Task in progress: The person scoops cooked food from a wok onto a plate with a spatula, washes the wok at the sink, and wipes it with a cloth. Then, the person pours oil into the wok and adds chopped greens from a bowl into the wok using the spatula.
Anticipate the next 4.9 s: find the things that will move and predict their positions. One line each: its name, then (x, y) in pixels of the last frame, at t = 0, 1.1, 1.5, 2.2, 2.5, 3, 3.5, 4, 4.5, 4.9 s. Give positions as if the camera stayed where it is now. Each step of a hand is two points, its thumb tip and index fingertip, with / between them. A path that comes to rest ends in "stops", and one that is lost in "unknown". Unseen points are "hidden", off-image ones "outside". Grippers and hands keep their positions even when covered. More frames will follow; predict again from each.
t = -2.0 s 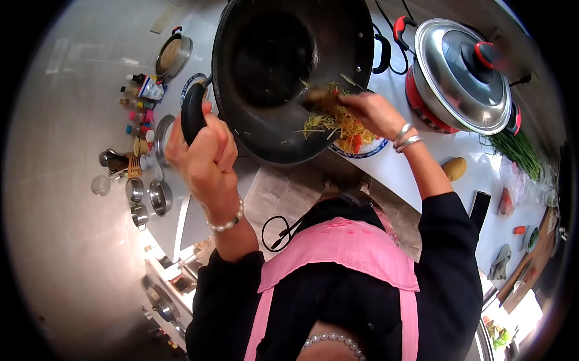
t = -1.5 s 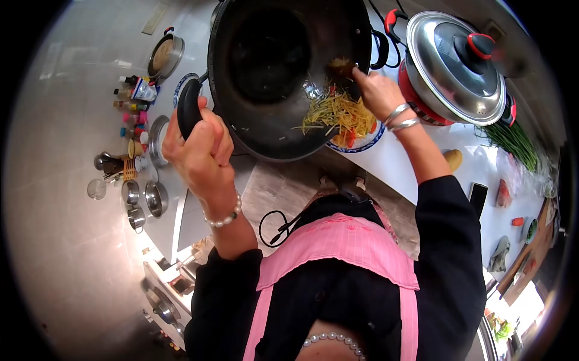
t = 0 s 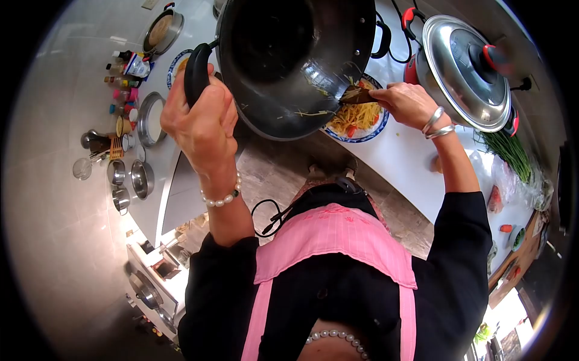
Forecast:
black two-handled wok: (294, 52) (289, 54) (286, 50) (287, 54) (278, 57) (251, 29) (244, 6) (261, 4) (271, 8) (278, 12)
wooden spatula: (364, 95) (327, 80) (366, 83) (324, 102) (377, 106) (378, 93) (372, 97) (343, 128) (354, 127) (357, 124)
left hand: (213, 87)/(216, 64) (205, 84)/(209, 65) (199, 88)/(204, 67) (192, 88)/(197, 66) (180, 87)/(184, 69) (130, 57)/(141, 45) (164, 6)/(175, 1) outside (184, 15)/(187, 17) (195, 21)/(199, 22)
right hand: (380, 100)/(370, 91) (348, 88)/(337, 78) (384, 89)/(373, 81) (342, 105)/(330, 99) (398, 114)/(389, 104) (388, 106)/(385, 95) (384, 119)/(381, 108) (353, 139)/(350, 127) (368, 142)/(363, 131) (372, 139)/(365, 134)

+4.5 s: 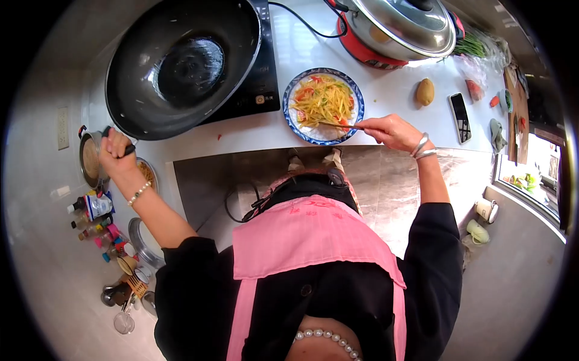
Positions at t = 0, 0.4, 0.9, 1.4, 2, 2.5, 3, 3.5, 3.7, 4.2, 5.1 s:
wooden spatula: (347, 126) (351, 122) (346, 115) (330, 114) (217, 248) (207, 336) (206, 349) (199, 345) (193, 343) (187, 349) (197, 331)
pair of black chopsticks: hidden hidden hidden hidden hidden hidden hidden (123, 310) (122, 311) (115, 338) (184, 331)
left hand: (105, 134)/(109, 134) (119, 132)/(124, 129) (164, 164)/(166, 168) (336, 144)/(343, 137) (239, 260)/(242, 251) (214, 337)/(211, 332) (208, 349)/(208, 343) (202, 346)/(201, 341) (196, 344)/(195, 340) (190, 346)/(188, 345) (216, 330)/(213, 330)
right hand: (369, 131)/(358, 124) (375, 128)/(363, 126) (360, 121)/(358, 124) (347, 133)/(349, 121) (252, 255)/(251, 254) (160, 304)/(159, 302) (126, 307)/(121, 306) (120, 316)/(117, 312) (118, 316)/(115, 314) (103, 344)/(103, 340) (163, 339)/(152, 331)

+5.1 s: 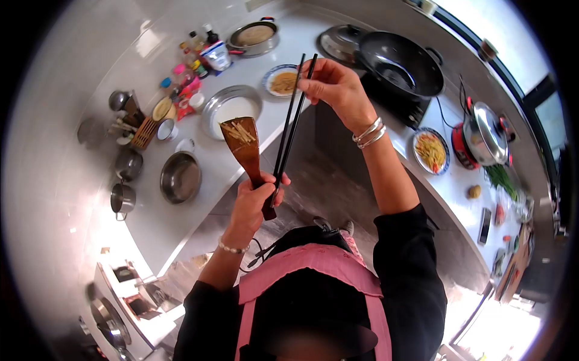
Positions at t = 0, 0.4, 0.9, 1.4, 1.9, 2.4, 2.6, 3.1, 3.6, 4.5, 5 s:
wooden spatula: (251, 164) (349, 169) (418, 174) (427, 167) (428, 165) (417, 154) (422, 154) (414, 152) (389, 151) (167, 195) (182, 159)
pair of black chopsticks: (293, 125) (384, 149) (456, 194) (441, 181) (448, 168) (454, 179) (437, 173) (446, 167) (448, 167) (224, 128) (205, 129)
left hand: (272, 185)/(272, 180) (368, 193)/(370, 187) (432, 180)/(430, 185) (437, 177)/(434, 179) (434, 175)/(432, 177) (419, 159)/(417, 154) (423, 158)/(421, 152) (418, 155)/(415, 151) (401, 161)/(402, 165) (173, 196)/(176, 191) (189, 165)/(193, 158)
right hand: (304, 85)/(301, 74) (400, 197)/(394, 184) (462, 189)/(454, 189) (452, 201)/(451, 201) (457, 187)/(457, 190) (461, 192)/(461, 192) (448, 193)/(449, 192) (454, 187)/(454, 189) (448, 178)/(446, 182) (231, 145)/(226, 147) (218, 143)/(214, 145)

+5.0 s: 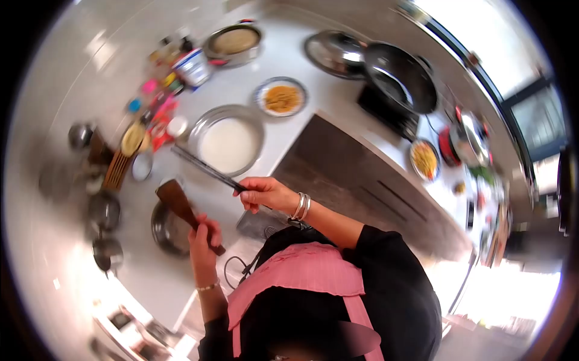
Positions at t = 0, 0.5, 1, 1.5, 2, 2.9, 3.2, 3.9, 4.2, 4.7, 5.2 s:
black two-handled wok: (401, 79) (401, 79) (401, 79) (401, 79) (402, 82) (367, 162) (292, 321) outside outside outside outside
wooden spatula: (190, 215) (334, 149) (399, 101) (400, 90) outside stops
pair of black chopsticks: (215, 173) (444, 194) (437, 158) (442, 149) (443, 143) hidden hidden hidden hidden hidden hidden
left hand: (204, 222)/(206, 212) (336, 171)/(342, 164) (405, 118)/(397, 111) (396, 87)/(397, 83) (359, 76)/(361, 84) (356, 260)/(356, 258) outside outside outside outside outside
right hand: (246, 194)/(238, 196) (440, 212)/(441, 208) (443, 170)/(446, 164) (450, 158)/(451, 153) (438, 72)/(442, 69) (404, 77)/(398, 72) (282, 206)/(289, 209) outside outside outside outside

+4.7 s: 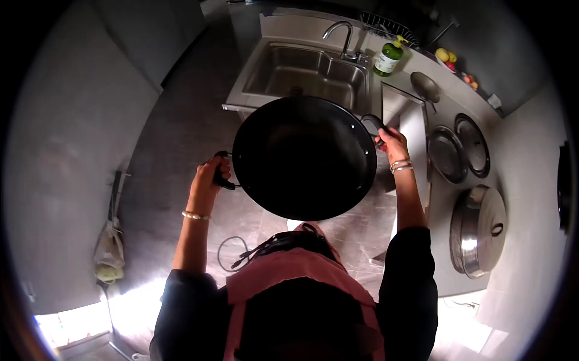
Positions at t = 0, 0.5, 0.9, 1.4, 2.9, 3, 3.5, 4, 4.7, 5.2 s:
black two-handled wok: (304, 159) (297, 83) (301, 87) (302, 95) stops
wooden spatula: (302, 89) (302, 89) (302, 89) (302, 89) (302, 89) (302, 89) hidden hidden (303, 75) (308, 71)
gray dishcloth: hidden (397, 40) (397, 40) (397, 40) (393, 36) (393, 38) (415, 15) (336, 62) (308, 69) (312, 67)
left hand: (219, 156)/(223, 158) (243, 66)/(243, 67) (257, 70)/(257, 71) (263, 75)/(261, 75) (255, 77)/(255, 77) (269, 75)/(271, 73) (292, 95)/(291, 91) (292, 96)/(292, 96) (302, 77)/(302, 77) (304, 75)/(305, 77)
right hand: (380, 129)/(379, 130) (352, 67)/(352, 69) (344, 76)/(346, 77) (343, 83)/(344, 85) (396, 31)/(397, 31) (398, 34)/(396, 31) (414, 18)/(414, 17) (346, 54)/(345, 53) (307, 74)/(306, 67) (314, 71)/(313, 68)

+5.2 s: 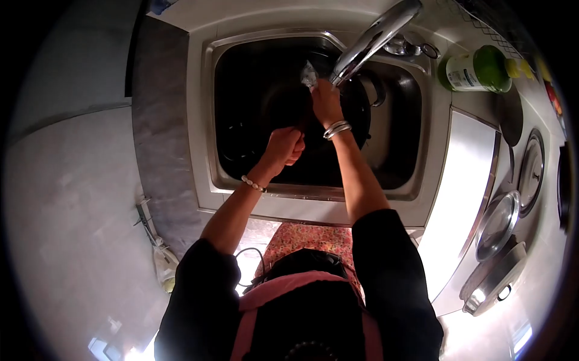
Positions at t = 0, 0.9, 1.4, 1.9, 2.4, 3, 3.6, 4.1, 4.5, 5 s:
wooden spatula: (305, 122) (302, 125) (311, 100) (319, 99) (223, 157) (235, 173) (245, 175) stops
gray dishcloth: (310, 76) (307, 95) (301, 105) (318, 110) (293, 103) hidden hidden hidden hidden hidden
left hand: (297, 132)/(300, 142) (301, 141)/(300, 146) (309, 124)/(314, 127) (317, 82)/(319, 76) (215, 137)/(222, 132) (230, 160)/(226, 150) (235, 155)/(237, 148) stops
right hand: (316, 89)/(314, 80) (306, 112)/(306, 97) (323, 108)/(317, 107) (318, 108)/(321, 99) (298, 111)/(299, 96) (256, 131)/(253, 130) (244, 120)/(245, 118) (298, 112)/(298, 106) (299, 84)/(298, 83) (295, 124)/(294, 125)

